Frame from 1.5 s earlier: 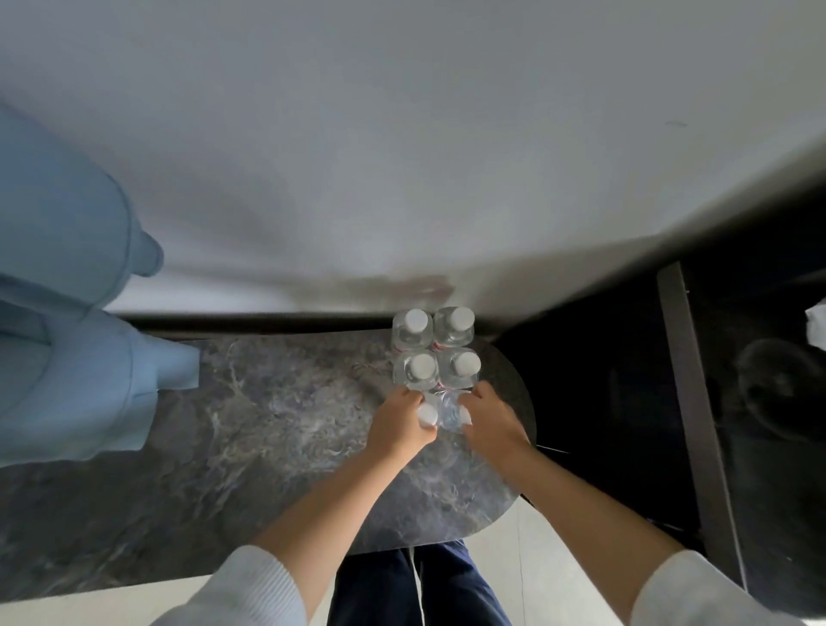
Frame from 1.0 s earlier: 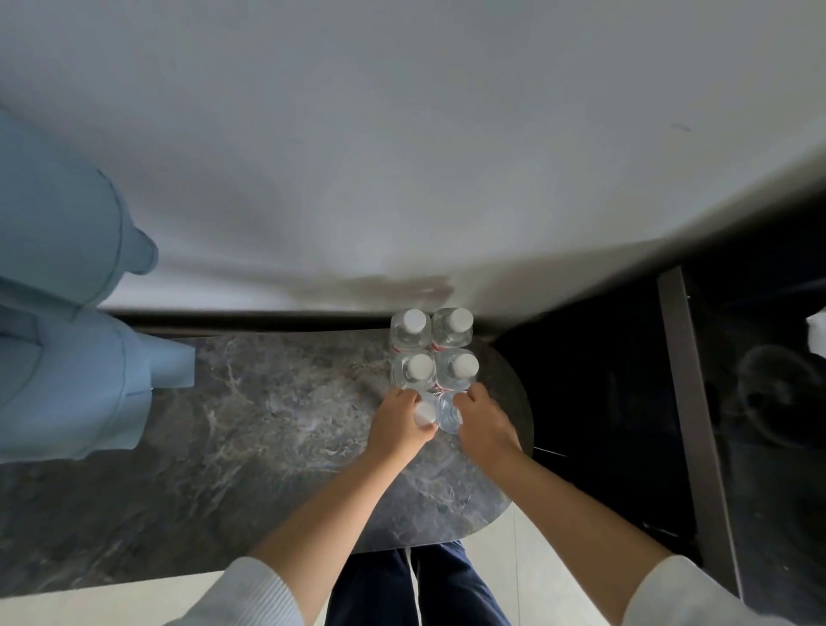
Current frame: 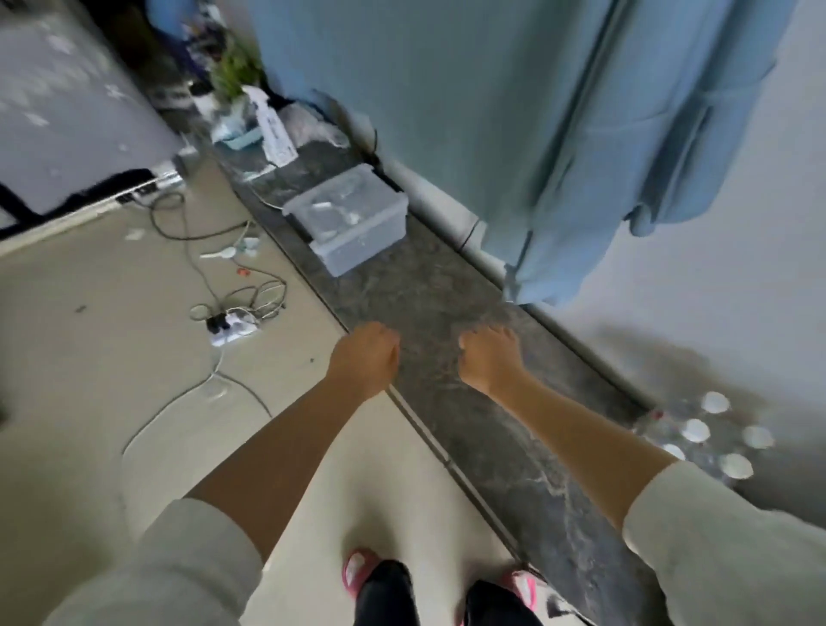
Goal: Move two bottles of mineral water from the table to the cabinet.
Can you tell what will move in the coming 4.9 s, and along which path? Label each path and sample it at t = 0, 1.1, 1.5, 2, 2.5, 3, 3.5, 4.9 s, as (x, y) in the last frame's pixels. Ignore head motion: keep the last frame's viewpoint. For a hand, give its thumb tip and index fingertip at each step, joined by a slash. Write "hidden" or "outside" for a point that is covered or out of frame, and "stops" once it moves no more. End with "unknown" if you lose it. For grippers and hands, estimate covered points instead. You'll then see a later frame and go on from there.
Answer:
left hand: (390, 341)/(389, 343) outside outside outside outside outside outside outside
right hand: (464, 351)/(462, 341) outside outside outside outside outside outside outside

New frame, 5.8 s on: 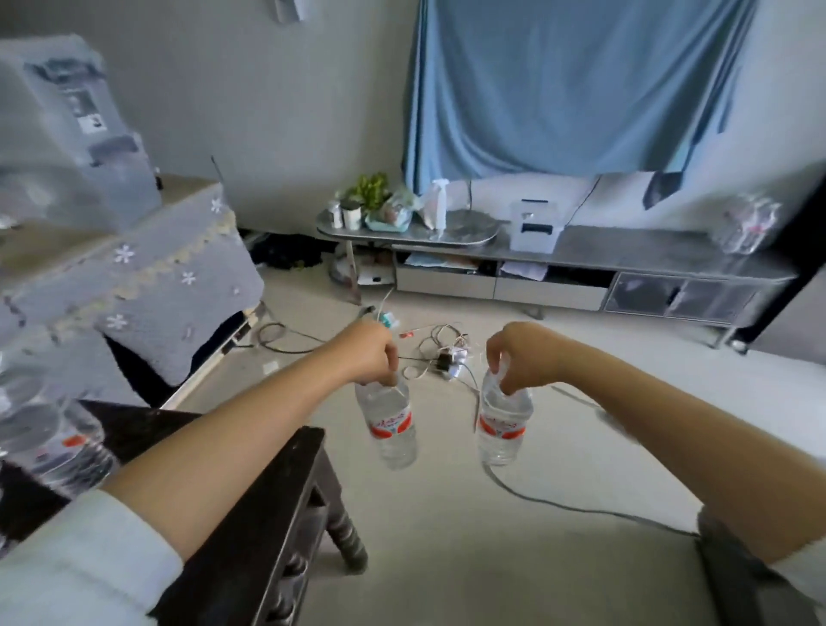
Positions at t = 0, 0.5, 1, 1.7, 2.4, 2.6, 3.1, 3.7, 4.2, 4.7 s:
clear water bottle with red label: (388, 417) (551, 312) (606, 238) (675, 204) (728, 186) (735, 187) (750, 206) (768, 226) (763, 236) (762, 240)
clear water bottle with red label: (502, 416) (643, 327) (661, 248) (733, 218) (781, 201) (788, 198) (799, 213) (792, 232) (776, 239) (771, 241)
left hand: (403, 376)/(401, 368) (576, 274)/(572, 270) (631, 209)/(630, 209) (697, 179)/(696, 180) (751, 161)/(750, 163) (755, 162)/(757, 165) (772, 181)/(772, 186) (780, 206)/(780, 211) (774, 215)/(770, 221) (772, 219)/(769, 224)
right hand: (495, 385)/(485, 371) (661, 286)/(659, 280) (675, 214)/(670, 208) (747, 185)/(737, 185) (796, 171)/(790, 174) (804, 168)/(798, 170) (816, 186)/(806, 189) (812, 211)/(803, 214) (795, 219)/(784, 221) (787, 222)/(776, 223)

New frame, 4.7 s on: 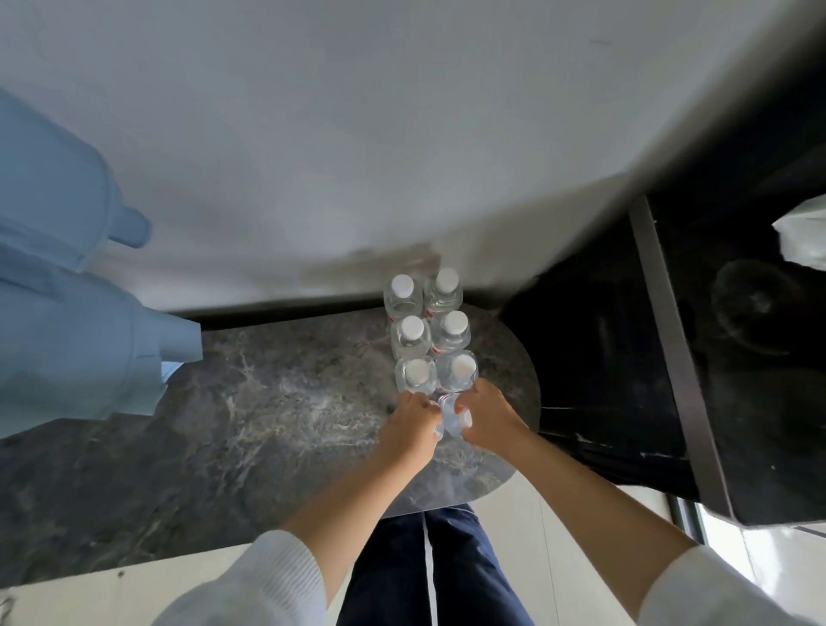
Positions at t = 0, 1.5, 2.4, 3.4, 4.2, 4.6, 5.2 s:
left hand: (429, 419)/(432, 410) outside unknown
right hand: (466, 421)/(451, 400) (103, 596)/(98, 578) unknown

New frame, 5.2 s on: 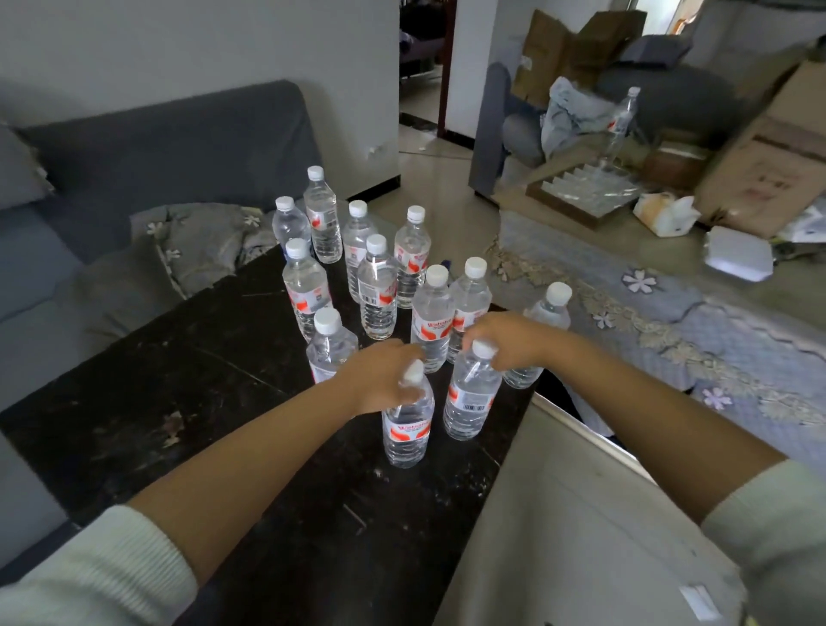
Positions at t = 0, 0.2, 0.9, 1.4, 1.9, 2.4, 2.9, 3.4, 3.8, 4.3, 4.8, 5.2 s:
clear water bottle with red label: (408, 418) (408, 417) (549, 450) outside outside hidden hidden hidden hidden hidden hidden hidden
clear water bottle with red label: (471, 391) (473, 392) (654, 496) outside hidden hidden hidden hidden hidden hidden hidden hidden
left hand: (422, 389)/(422, 352) (426, 387)/(422, 362) (600, 433)/(586, 414) outside unknown
right hand: (497, 362)/(467, 351) (493, 363)/(471, 352) (673, 461)/(678, 446) outside unknown

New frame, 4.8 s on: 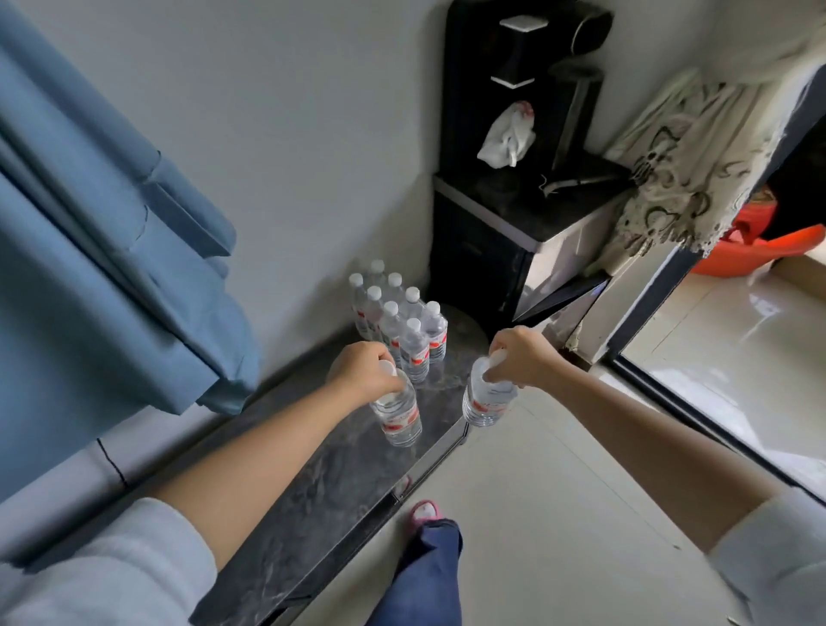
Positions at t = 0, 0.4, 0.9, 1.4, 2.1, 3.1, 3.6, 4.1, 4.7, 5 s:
clear water bottle with red label: (396, 408) (414, 362) (428, 363) (435, 365) (436, 365) (433, 366) (433, 366) hidden hidden hidden
clear water bottle with red label: (489, 392) (469, 350) (461, 347) (456, 350) (451, 352) (453, 347) (453, 347) hidden hidden hidden
left hand: (401, 382)/(394, 373) (414, 336)/(408, 336) (426, 343)/(420, 339) (436, 347)/(427, 345) (432, 345)/(429, 342) (400, 353)/(391, 353) (322, 460)/(308, 467) outside unknown
right hand: (484, 376)/(490, 358) (474, 329)/(470, 321) (468, 325)/(460, 320) (465, 328)/(452, 327) (456, 333)/(444, 331) (442, 314)/(432, 316) (347, 384)/(336, 397) outside unknown

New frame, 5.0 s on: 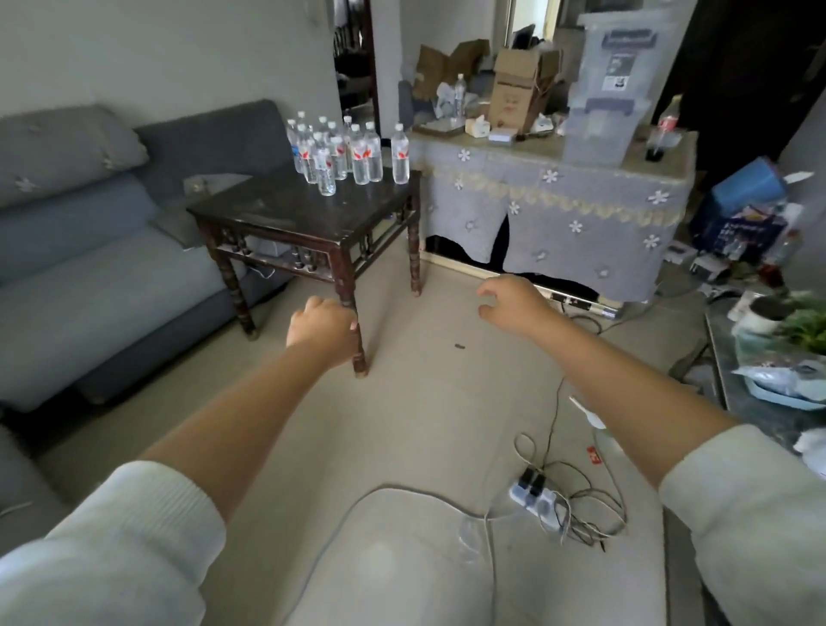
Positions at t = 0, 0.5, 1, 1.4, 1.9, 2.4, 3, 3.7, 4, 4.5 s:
clear water bottle with red label: (373, 154) (373, 154) (373, 154) (373, 154) (373, 154) (369, 152) (370, 157) (433, 155) (470, 157) (526, 191)
clear water bottle with red label: (400, 155) (400, 155) (400, 155) (400, 155) (400, 155) (394, 155) (399, 157) (455, 155) (493, 161) (537, 194)
left hand: (348, 333)/(349, 320) (311, 217)/(310, 213) (327, 164)/(327, 162) (359, 134)/(355, 134) (359, 118)/(358, 117) (368, 123)/(362, 123) (374, 128)/(371, 130) (432, 131)/(436, 132) (470, 131)/(472, 135) (528, 156)/(531, 160)
right hand: (480, 308)/(476, 289) (398, 201)/(396, 197) (391, 155)/(391, 153) (412, 120)/(411, 119) (398, 111)/(397, 111) (392, 130)/(388, 129) (395, 134)/(396, 134) (451, 130)/(455, 128) (484, 133)/(491, 133) (533, 155)/(541, 155)

